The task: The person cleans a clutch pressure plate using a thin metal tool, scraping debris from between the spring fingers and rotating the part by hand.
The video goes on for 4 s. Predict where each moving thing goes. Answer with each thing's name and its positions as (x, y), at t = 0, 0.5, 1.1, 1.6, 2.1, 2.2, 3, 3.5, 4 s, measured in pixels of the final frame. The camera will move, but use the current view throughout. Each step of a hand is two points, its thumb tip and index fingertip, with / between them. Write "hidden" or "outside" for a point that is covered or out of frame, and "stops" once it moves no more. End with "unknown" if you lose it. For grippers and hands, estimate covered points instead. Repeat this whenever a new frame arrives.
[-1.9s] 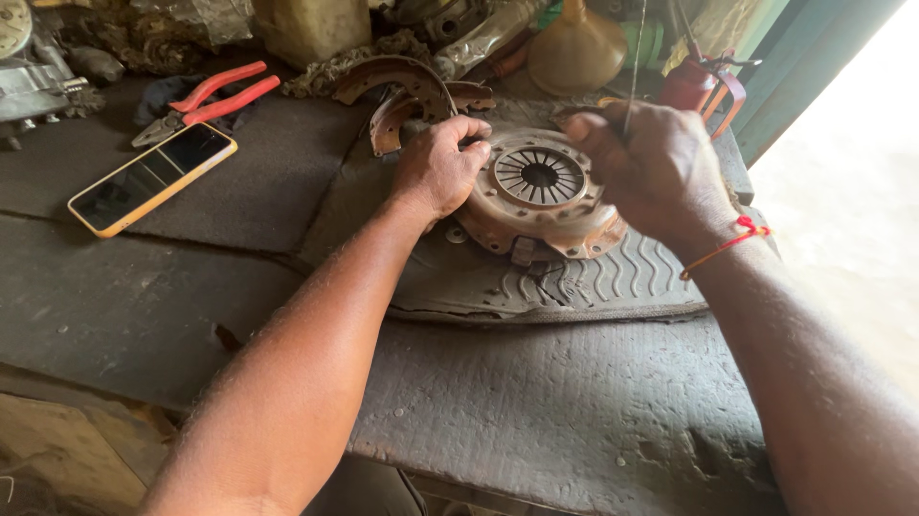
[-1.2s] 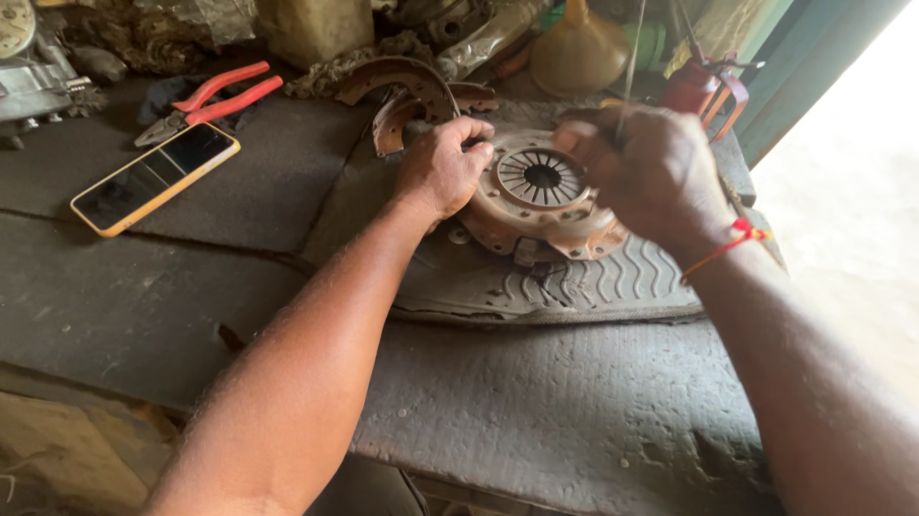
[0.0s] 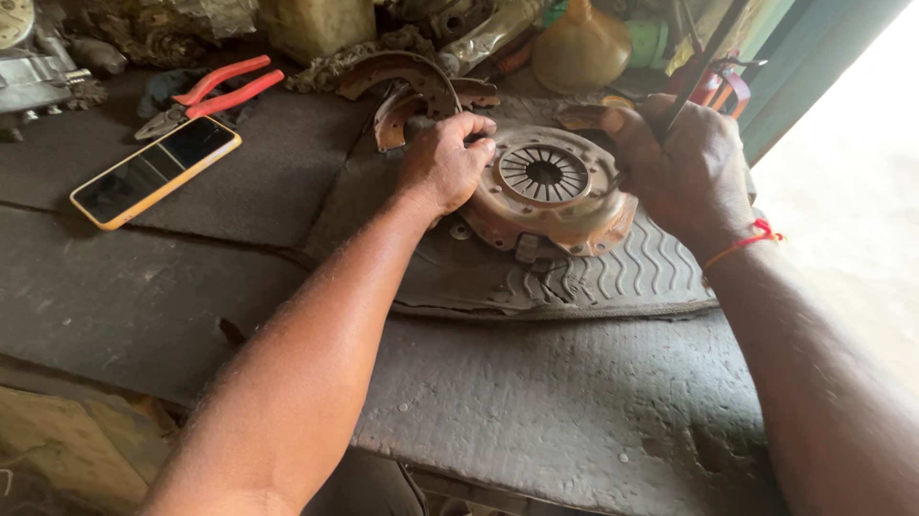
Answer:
long thin flat metal blade: (684, 95) (699, 101) (690, 112) (684, 112) (703, 132) (695, 127) (696, 124) (687, 117) (662, 117)
right hand: (610, 112)/(626, 160) (625, 110)/(621, 158) (617, 113)/(618, 156) (606, 124)/(612, 162) (605, 140)/(613, 161) (593, 151)/(604, 162) (589, 157)/(598, 168) (608, 134)/(609, 156) (588, 141)/(594, 170)

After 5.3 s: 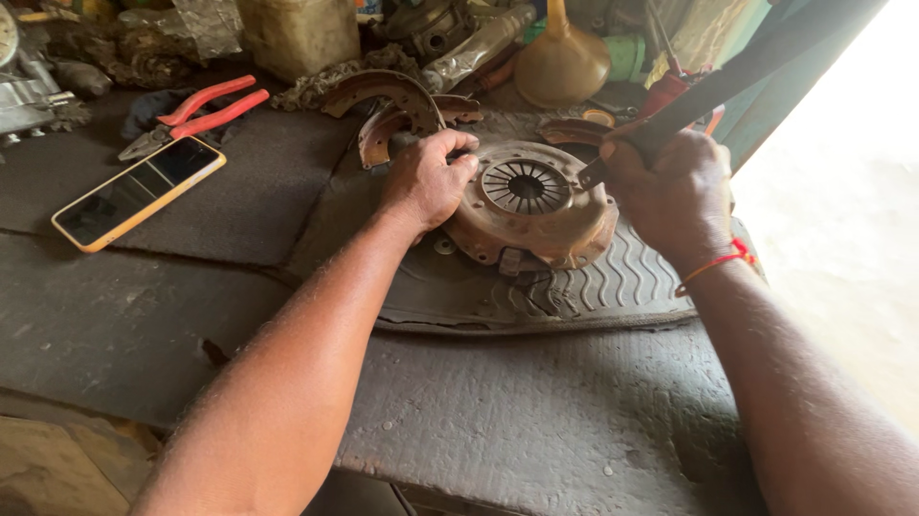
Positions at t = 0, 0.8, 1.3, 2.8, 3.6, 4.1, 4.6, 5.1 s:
long thin flat metal blade: (684, 112) (694, 119) (686, 125) (705, 135) (675, 140) (683, 147) (654, 153) (657, 144)
right hand: (611, 146)/(607, 142) (615, 145)/(608, 148) (616, 155)/(609, 161) (624, 157)/(626, 157) (589, 183)/(582, 172) (597, 194)/(587, 181) (566, 211)/(552, 198) (563, 200)/(557, 185)

